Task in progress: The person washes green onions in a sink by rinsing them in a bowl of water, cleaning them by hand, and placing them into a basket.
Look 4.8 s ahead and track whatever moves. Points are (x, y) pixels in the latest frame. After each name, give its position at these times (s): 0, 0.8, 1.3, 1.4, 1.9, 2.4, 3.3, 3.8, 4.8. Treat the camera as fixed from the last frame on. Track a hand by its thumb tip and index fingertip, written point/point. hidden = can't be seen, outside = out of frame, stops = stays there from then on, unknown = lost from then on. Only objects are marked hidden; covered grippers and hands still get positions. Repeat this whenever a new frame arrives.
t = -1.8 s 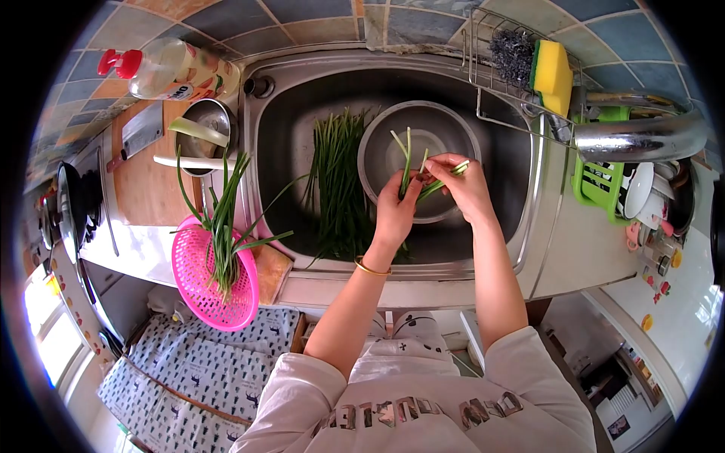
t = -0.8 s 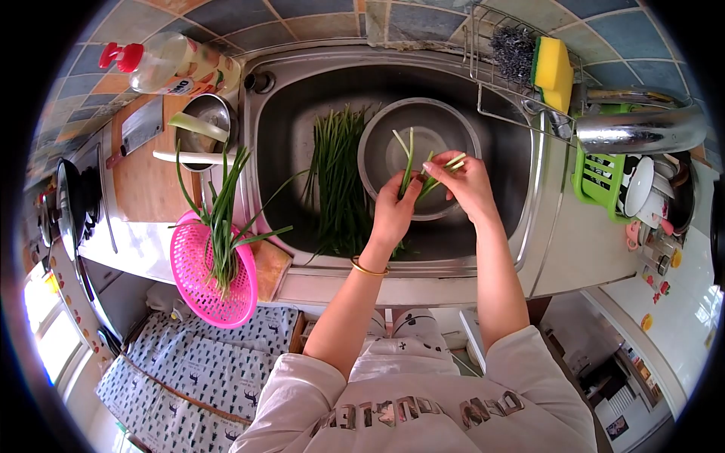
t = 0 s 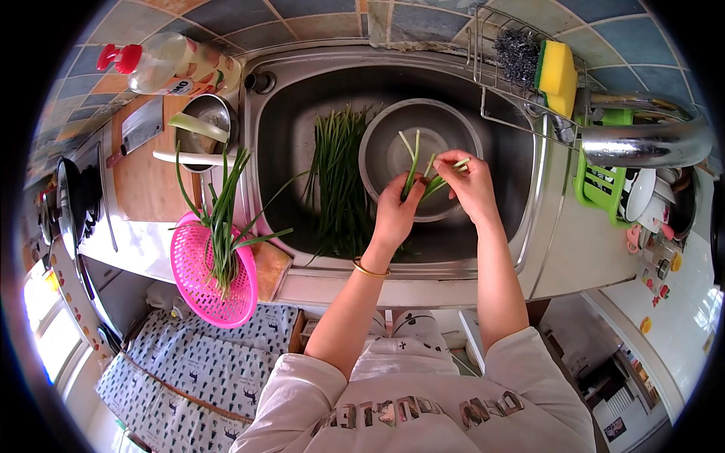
bunch of green onions: (415, 194) (415, 192) (417, 193) (416, 193) (412, 188) (415, 177) (426, 234) (437, 247) (418, 239)
left hand: (421, 182)/(425, 182) (422, 179)/(422, 178) (422, 183)/(422, 184) (421, 183)/(423, 185) (414, 180)/(418, 181) (414, 173)/(408, 166) (423, 226)/(446, 220) (422, 258)/(444, 240) (403, 249)/(415, 233)
right hand: (438, 163)/(438, 164) (437, 167)/(438, 165) (443, 161)/(443, 159) (444, 160)/(445, 158) (466, 143)/(464, 142) (429, 178)/(430, 167) (456, 207)/(440, 178) (455, 219)/(460, 177) (438, 212)/(450, 198)

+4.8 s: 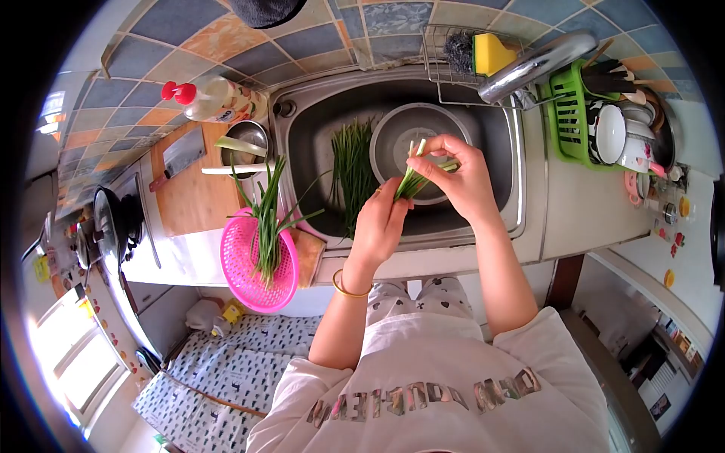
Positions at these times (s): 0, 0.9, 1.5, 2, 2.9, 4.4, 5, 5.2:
bunch of green onions: (408, 188) (399, 216) (395, 213) (395, 209) (393, 181) (413, 164) (400, 156) (396, 154)
left hand: (401, 200)/(409, 190) (389, 224)/(412, 214) (386, 212)/(426, 210) (391, 203)/(428, 202) (388, 194)/(406, 177) (420, 168)/(419, 163) (383, 135)/(384, 113) (377, 133)/(375, 112)
right hand: (412, 162)/(421, 155) (434, 158)/(436, 163) (423, 164)/(405, 155) (417, 142)/(416, 150) (419, 170)/(420, 165) (447, 169)/(449, 153) (431, 163)/(415, 173) (439, 162)/(421, 172)

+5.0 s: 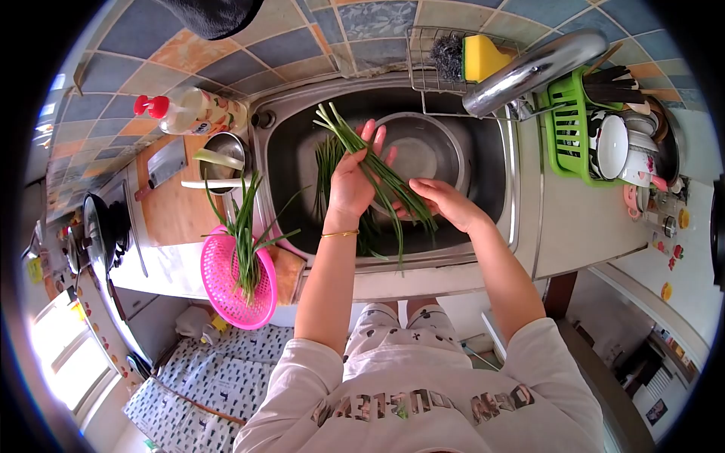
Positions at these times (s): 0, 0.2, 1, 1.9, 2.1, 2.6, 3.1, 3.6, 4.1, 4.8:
bunch of green onions: (381, 172) (376, 171) (372, 159) (364, 158) (354, 158) (383, 162) (385, 166) (378, 165) (383, 192) (270, 259)
left hand: (363, 149)/(365, 125) (355, 147)/(354, 124) (351, 146)/(343, 133) (332, 147)/(325, 139) (339, 150)/(329, 148) (375, 153)/(374, 150) (382, 155)/(380, 153) (370, 141)/(368, 137) (388, 185)/(386, 183) (271, 261)/(263, 237)
right hand: (414, 181)/(398, 190) (423, 179)/(404, 190) (424, 176)/(426, 168) (430, 167)/(417, 180) (441, 167)/(437, 167) (457, 178)/(451, 175) (463, 181)/(456, 178) (460, 186)/(454, 182) (447, 210)/(442, 183) (374, 286)/(348, 229)

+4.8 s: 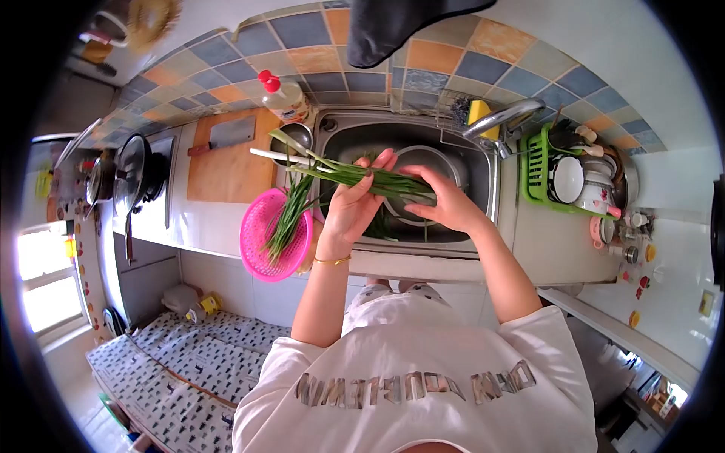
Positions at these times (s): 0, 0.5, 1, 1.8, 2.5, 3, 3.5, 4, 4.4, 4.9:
bunch of green onions: (362, 178) (318, 202) (270, 234) (278, 224) (287, 207) hidden hidden hidden hidden hidden
bunch of green onions: hidden hidden hidden hidden hidden hidden (364, 174) (362, 163) (387, 144) (408, 173)
left hand: (369, 174)/(370, 161) (317, 202)/(320, 179) (266, 244)/(263, 232) (280, 250)/(279, 244) (345, 216)/(341, 202) (361, 190)/(357, 181) (371, 175)/(358, 172) (367, 165)/(361, 159) (397, 144)/(401, 139) (410, 175)/(417, 173)
right hand: (411, 205)/(406, 171) (363, 203)/(352, 184) (277, 222)/(269, 221) (285, 211)/(273, 208) (384, 186)/(372, 179) (422, 206)/(417, 199) (416, 199)/(411, 193) (404, 188)/(401, 179) (407, 159)/(406, 148) (421, 163)/(418, 163)

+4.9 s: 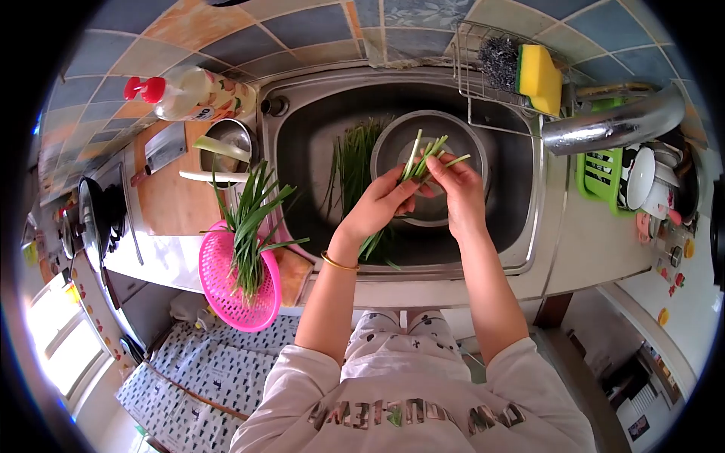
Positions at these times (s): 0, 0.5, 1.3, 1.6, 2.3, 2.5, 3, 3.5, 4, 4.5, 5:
bunch of green onions: (410, 177) (410, 186) (419, 181) (423, 181) (416, 188) (416, 187) (422, 185) stops
left hand: (415, 181)/(425, 172) (412, 189)/(421, 183) (424, 184)/(426, 182) (430, 184)/(428, 182) (422, 182)/(424, 181) (424, 183)/(422, 179) (432, 185)/(431, 181) (432, 182)/(429, 179) (432, 178)/(429, 179) (430, 179)/(430, 175) (436, 182)/(431, 176)

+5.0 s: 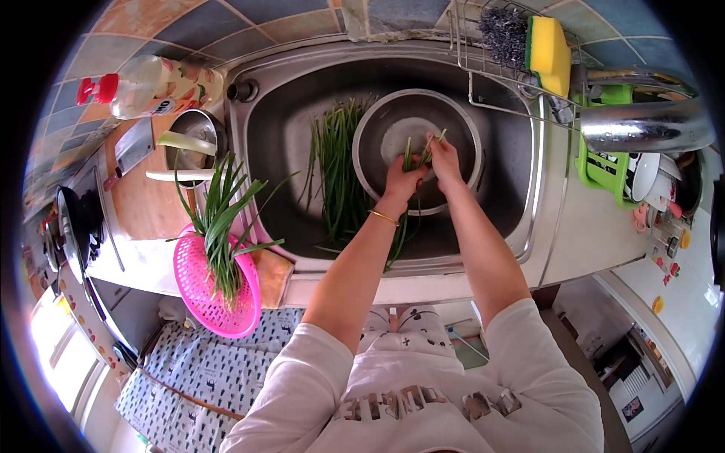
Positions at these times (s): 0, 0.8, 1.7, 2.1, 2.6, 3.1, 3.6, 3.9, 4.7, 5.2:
bunch of green onions: (412, 169) (410, 171) (402, 170) (402, 169) (399, 167) (401, 167) (392, 170) (410, 176) (415, 169) (411, 165)
left hand: (426, 168)/(420, 161) (419, 163)/(416, 158) (411, 164)/(408, 163) (411, 161)/(409, 160) (405, 159)/(402, 157) (409, 162)/(406, 160) (395, 161)/(394, 160) (417, 167)/(417, 160) (411, 160)/(413, 150) (419, 163)/(420, 158)
right hand: (430, 136)/(423, 143) (430, 131)/(422, 135) (441, 123)/(435, 129) (420, 138)/(421, 140) (428, 141)/(427, 141) (427, 140)/(427, 140) (444, 146)/(446, 147) (434, 147)/(442, 149) (415, 141)/(419, 138) (424, 128)/(417, 138)

